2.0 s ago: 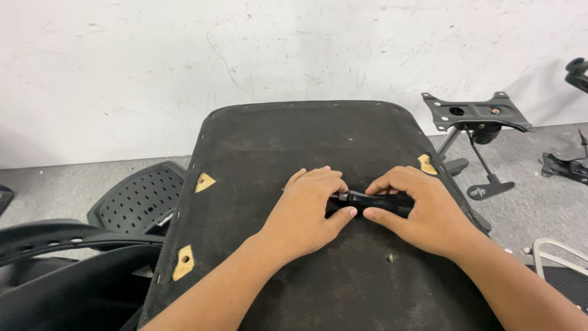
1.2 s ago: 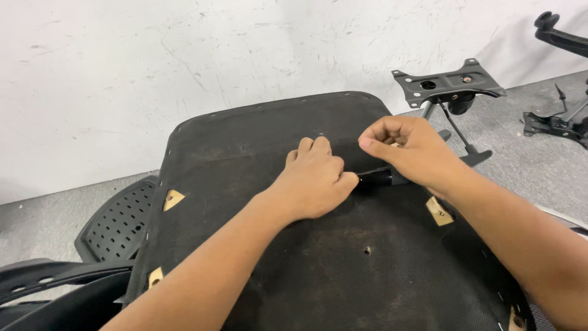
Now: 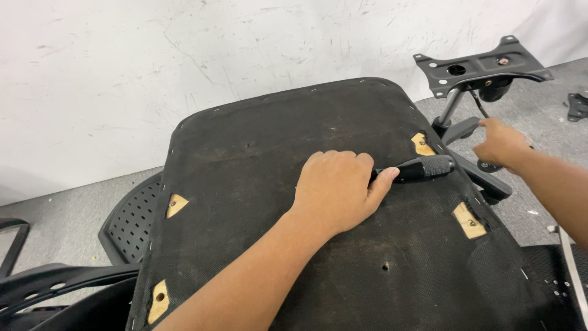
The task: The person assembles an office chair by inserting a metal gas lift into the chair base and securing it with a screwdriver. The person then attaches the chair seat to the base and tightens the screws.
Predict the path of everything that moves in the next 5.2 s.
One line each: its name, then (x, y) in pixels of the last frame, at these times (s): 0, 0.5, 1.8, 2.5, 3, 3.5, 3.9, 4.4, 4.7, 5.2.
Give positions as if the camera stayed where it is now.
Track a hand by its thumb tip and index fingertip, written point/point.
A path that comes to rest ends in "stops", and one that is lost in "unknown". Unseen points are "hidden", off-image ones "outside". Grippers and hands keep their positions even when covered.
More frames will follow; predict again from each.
black-handled screwdriver: (404, 171) (403, 169) (399, 173) (408, 180) (413, 177) (413, 181) stops
chair base with gas lift and seat plate: (472, 76) (472, 81) (478, 100) (483, 97) (484, 106) (490, 106) (489, 104) (487, 105) (483, 105) (490, 103)
left hand: (394, 173)/(359, 186) (394, 171)/(358, 187) (410, 194)/(358, 186) (412, 199)/(363, 184) (406, 183)/(361, 189) stops
right hand: (479, 150)/(486, 123) (482, 150)/(490, 146) (461, 162)/(469, 171) (471, 167)/(475, 174) (470, 168)/(477, 183) (468, 124)/(472, 137) (481, 110)/(474, 135) (485, 108)/(480, 116) stops

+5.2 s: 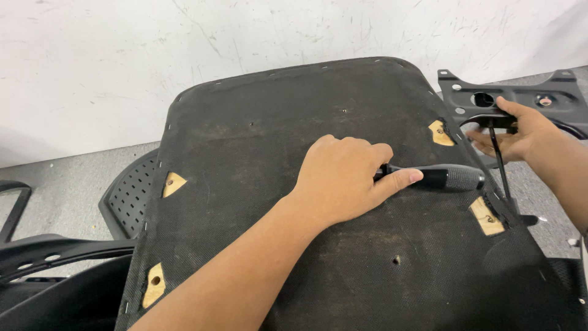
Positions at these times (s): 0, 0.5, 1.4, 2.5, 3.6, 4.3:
black-handled screwdriver: (428, 177) (431, 181) (431, 179) (460, 232) (206, 98) (208, 99)
chair base with gas lift and seat plate: (505, 101) (505, 106) (531, 49) (381, 21) (300, 92) (299, 94)
left hand: (419, 179)/(370, 185) (421, 181)/(371, 186) (421, 185)/(382, 178) (441, 240)/(370, 216) (229, 115)/(252, 148) (233, 122)/(260, 156)
right hand: (502, 103)/(496, 117) (508, 108)/(505, 115) (525, 57)/(530, 52) (378, 57)/(387, 19) (310, 138)/(316, 52) (288, 146)/(303, 68)

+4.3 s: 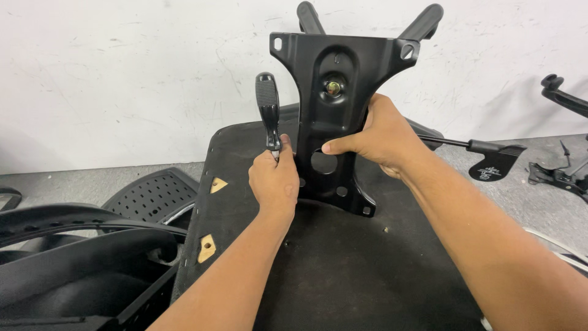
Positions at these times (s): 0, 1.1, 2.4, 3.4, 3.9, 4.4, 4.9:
black-handled screwdriver: (270, 120) (276, 121) (277, 118) (276, 123) (291, 123) (283, 117) (287, 127)
chair base with gas lift and seat plate: (329, 124) (332, 126) (327, 123) (328, 128) (335, 128) (321, 126) (316, 127)
left hand: (285, 135)/(295, 162) (293, 143)/(298, 173) (291, 144)/(296, 167) (331, 179)/(301, 164) (340, 186)/(307, 162) (332, 176)/(305, 151) (332, 174)/(303, 151)
right hand: (326, 150)/(337, 108) (327, 149)/(349, 107) (327, 92)/(341, 47) (346, 109)/(350, 47) (344, 102)/(353, 46) (328, 99)/(335, 45) (324, 112)/(335, 69)

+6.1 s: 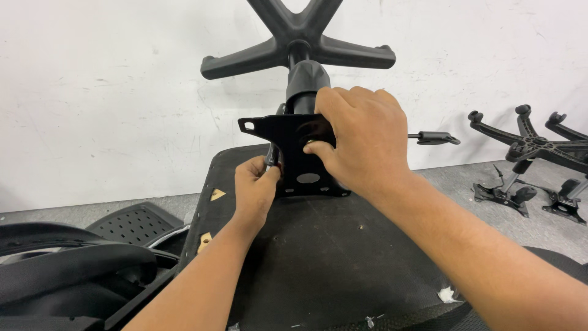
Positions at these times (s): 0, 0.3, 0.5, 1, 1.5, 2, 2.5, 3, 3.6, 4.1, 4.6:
black-handled screwdriver: (273, 153) (249, 123) (261, 136) (262, 145) (264, 145) (264, 146) (262, 148) (266, 150) (270, 149) (279, 154) (277, 156)
chair base with gas lift and seat plate: (305, 106) (312, 107) (314, 111) (314, 117) (313, 117) (313, 122) (305, 121) (308, 117) (309, 125) (316, 136) (314, 146)
left hand: (276, 168)/(280, 175) (273, 146)/(271, 160) (278, 161)/(280, 176) (285, 142)/(289, 166) (283, 146)/(281, 176) (286, 149)/(286, 173) (282, 152)/(291, 162) (287, 150)/(288, 174) (288, 158)/(292, 171) (294, 166)/(301, 165) (293, 159)/(293, 185)
right hand: (302, 145)/(326, 122) (307, 157)/(333, 142) (308, 166)/(335, 156) (304, 174)/(332, 174) (288, 173)/(333, 165) (309, 158)/(347, 103) (282, 137)/(313, 81) (289, 127)/(324, 84) (291, 161)/(309, 98) (305, 166)/(318, 115) (298, 174)/(315, 125)

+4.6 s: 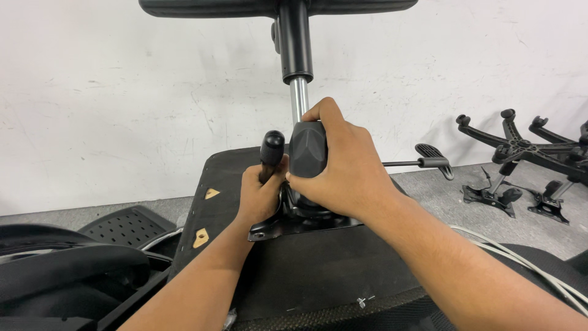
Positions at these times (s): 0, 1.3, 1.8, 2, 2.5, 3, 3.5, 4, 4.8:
black-handled screwdriver: (271, 157) (267, 157) (270, 156) (273, 154) (278, 156) (280, 159) (283, 164) (285, 164) (280, 159)
chair base with gas lift and seat plate: (307, 147) (309, 162) (311, 164) (310, 160) (298, 169) (293, 176) (292, 179) (298, 178) (301, 181)
left hand: (287, 160)/(286, 185) (285, 165)/(284, 186) (285, 163)/(283, 183) (286, 161)/(284, 179) (282, 165)/(280, 171) (280, 170)/(276, 173) (282, 175)/(277, 184) (283, 176)/(280, 175) (270, 161)/(265, 171)
right hand: (291, 172)/(308, 126) (295, 196)/(311, 142) (298, 195)/(315, 146) (295, 189)/(313, 144) (286, 191)/(302, 148) (280, 196)/(297, 157) (273, 202)/(296, 158) (278, 216)/(301, 158) (305, 193)/(314, 157)

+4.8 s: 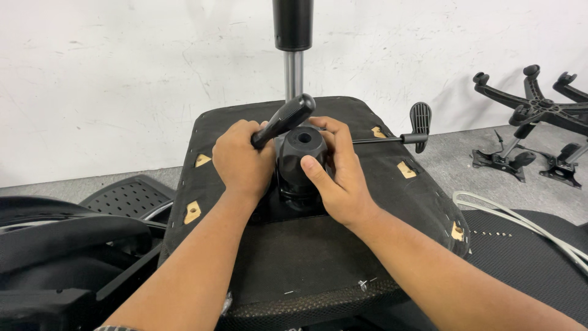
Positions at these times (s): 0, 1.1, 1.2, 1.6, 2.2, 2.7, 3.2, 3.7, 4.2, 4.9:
black-handled screwdriver: (278, 125) (272, 140) (273, 140) (272, 141) (271, 142) (270, 142) (268, 141) (270, 140) stops
left hand: (267, 127)/(262, 138) (266, 151)/(257, 154) (266, 154)/(259, 153) (270, 151)/(268, 149) (273, 150)/(273, 151) (270, 151)/(271, 151) (271, 146)/(268, 155) (271, 147)/(269, 155) (272, 148)/(273, 153) (273, 148)/(274, 154)
right hand: (305, 161)/(315, 120) (298, 192)/(311, 134) (297, 194)/(309, 137) (293, 188)/(307, 149) (296, 183)/(312, 151) (298, 185)/(311, 154) (298, 182)/(308, 152) (296, 182)/(308, 147) (296, 176)/(310, 150) (298, 176)/(311, 151)

